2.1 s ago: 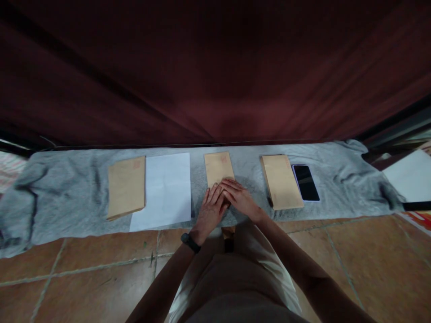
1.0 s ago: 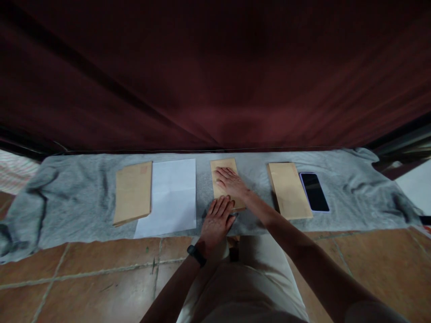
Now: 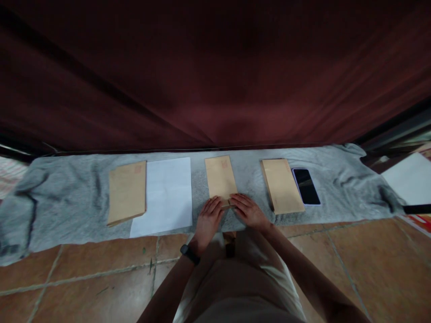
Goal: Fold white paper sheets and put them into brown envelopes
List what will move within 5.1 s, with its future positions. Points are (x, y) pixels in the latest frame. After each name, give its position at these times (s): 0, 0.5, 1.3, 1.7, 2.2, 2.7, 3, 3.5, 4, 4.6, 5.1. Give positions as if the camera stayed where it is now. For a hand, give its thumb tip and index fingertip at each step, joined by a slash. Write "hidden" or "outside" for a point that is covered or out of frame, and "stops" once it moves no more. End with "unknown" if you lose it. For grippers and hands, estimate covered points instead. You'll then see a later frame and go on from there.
left hand: (222, 211)/(225, 204) (218, 209)/(223, 207) (218, 207)/(220, 205) (217, 208)/(220, 205) (226, 218)/(228, 206) (223, 221)/(226, 206) (223, 221)/(227, 206) (224, 221)/(222, 205) (223, 222)/(224, 204) (222, 220)/(222, 205) (219, 216)/(222, 206)
right hand: (235, 210)/(228, 202) (235, 205)/(231, 205) (237, 204)/(234, 203) (237, 203)/(235, 202) (236, 207)/(230, 201) (226, 220)/(223, 205) (226, 220)/(226, 205) (235, 218)/(235, 203) (229, 221)/(228, 205) (234, 217)/(233, 203) (238, 202)/(238, 193)

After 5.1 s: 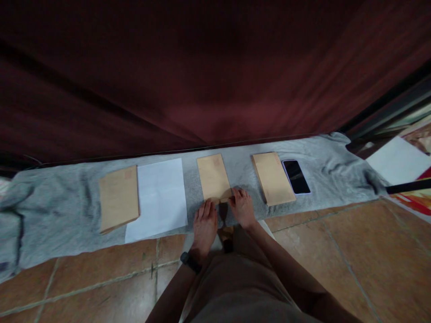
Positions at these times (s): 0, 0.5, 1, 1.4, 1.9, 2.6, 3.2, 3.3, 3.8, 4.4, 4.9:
left hand: (213, 213)/(216, 204) (216, 209)/(216, 201) (214, 200)/(217, 207) (220, 202)/(219, 205) (210, 205)/(206, 203) (210, 209)/(208, 204) (219, 224)/(222, 209) (221, 225)/(222, 209) (220, 225)/(217, 209) (229, 222)/(228, 207) (229, 222)/(228, 206)
right hand: (232, 198)/(231, 190) (226, 193)/(227, 195) (212, 199)/(209, 198) (229, 200)/(228, 197) (230, 202)/(229, 198) (234, 203)/(233, 195) (222, 219)/(218, 206) (224, 220)/(220, 206) (234, 219)/(228, 205) (230, 208)/(225, 197) (226, 191)/(224, 181)

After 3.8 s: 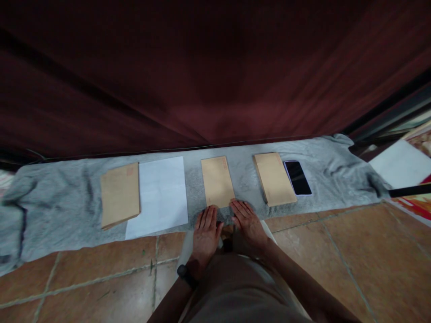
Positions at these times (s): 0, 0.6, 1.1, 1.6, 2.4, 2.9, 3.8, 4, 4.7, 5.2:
brown paper envelope: (218, 181) (217, 181) (217, 180) (218, 180) (218, 181) (218, 182) (218, 181) (218, 183) (218, 175) (229, 180)
left hand: (220, 224)/(217, 208) (229, 221)/(229, 206) (230, 221)/(229, 205) (230, 221)/(229, 206) (220, 224)/(217, 208) (220, 224)/(218, 208) (212, 210)/(210, 198) (212, 205)/(208, 196) (221, 193)/(217, 185) (233, 202)/(230, 201)
right hand: (234, 219)/(229, 205) (231, 207)/(226, 196) (227, 190)/(225, 180) (227, 182)/(225, 173) (232, 218)/(227, 205) (229, 219)/(224, 206) (235, 216)/(231, 202) (234, 214)/(229, 202) (239, 195)/(234, 192) (232, 205)/(230, 208)

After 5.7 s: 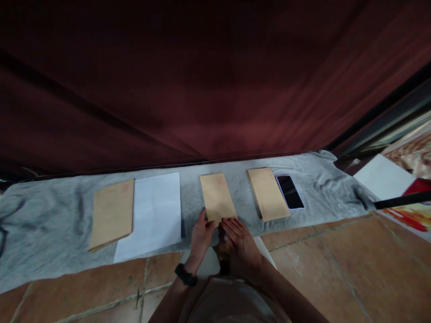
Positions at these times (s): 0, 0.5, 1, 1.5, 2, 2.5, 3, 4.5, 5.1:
left hand: (213, 222)/(208, 210) (227, 239)/(228, 223) (229, 246)/(223, 224) (227, 248)/(223, 226) (224, 247)/(222, 226) (217, 244)/(216, 224) (220, 242)/(224, 224) (222, 238)/(222, 222) (216, 228)/(218, 226)
right hand: (227, 237)/(220, 226) (228, 240)/(221, 225) (229, 240)/(222, 225) (236, 237)/(231, 222) (225, 239)/(219, 224) (234, 235)/(230, 220) (222, 239)/(220, 222) (228, 233)/(223, 222) (230, 225)/(226, 223)

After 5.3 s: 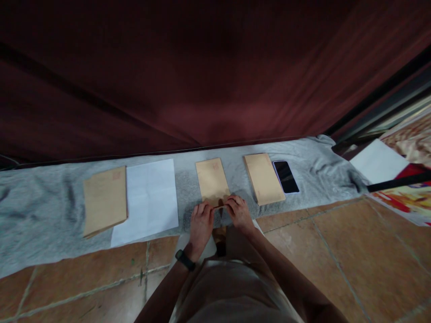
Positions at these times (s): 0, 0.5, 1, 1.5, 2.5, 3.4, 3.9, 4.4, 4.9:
left hand: (212, 211)/(216, 212) (211, 210)/(213, 210) (215, 225)/(220, 209) (217, 225)/(219, 209) (224, 224)/(223, 207) (215, 227)/(213, 210) (219, 225)/(213, 209) (217, 222)/(214, 208) (215, 210)/(217, 198)
right hand: (226, 206)/(223, 206) (226, 205)/(225, 204) (218, 219)/(214, 206) (221, 221)/(218, 207) (229, 219)/(226, 205) (221, 221)/(217, 209) (233, 211)/(229, 200) unknown

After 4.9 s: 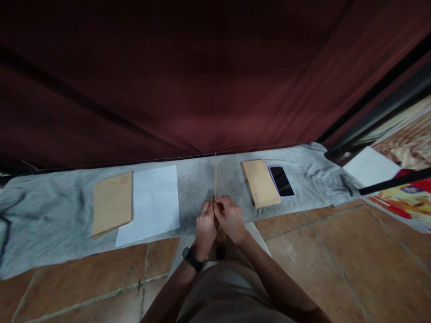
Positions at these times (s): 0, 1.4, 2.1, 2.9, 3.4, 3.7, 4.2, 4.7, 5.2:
brown paper envelope: (215, 179) (214, 188) stops
left hand: (214, 211)/(216, 201) (209, 209)/(203, 207) (214, 223)/(216, 214) (217, 229)/(215, 214) (221, 229)/(223, 213) (217, 230)/(215, 213) (214, 228)/(210, 215) (211, 223)/(211, 215) (208, 221)/(209, 212)
right hand: (215, 204)/(214, 205) (225, 207)/(226, 202) (225, 224)/(219, 212) (231, 224)/(226, 211) (227, 223)/(224, 210) (231, 223)/(228, 210) (233, 220)/(228, 209) (231, 206)/(229, 206) (224, 206)/(226, 205)

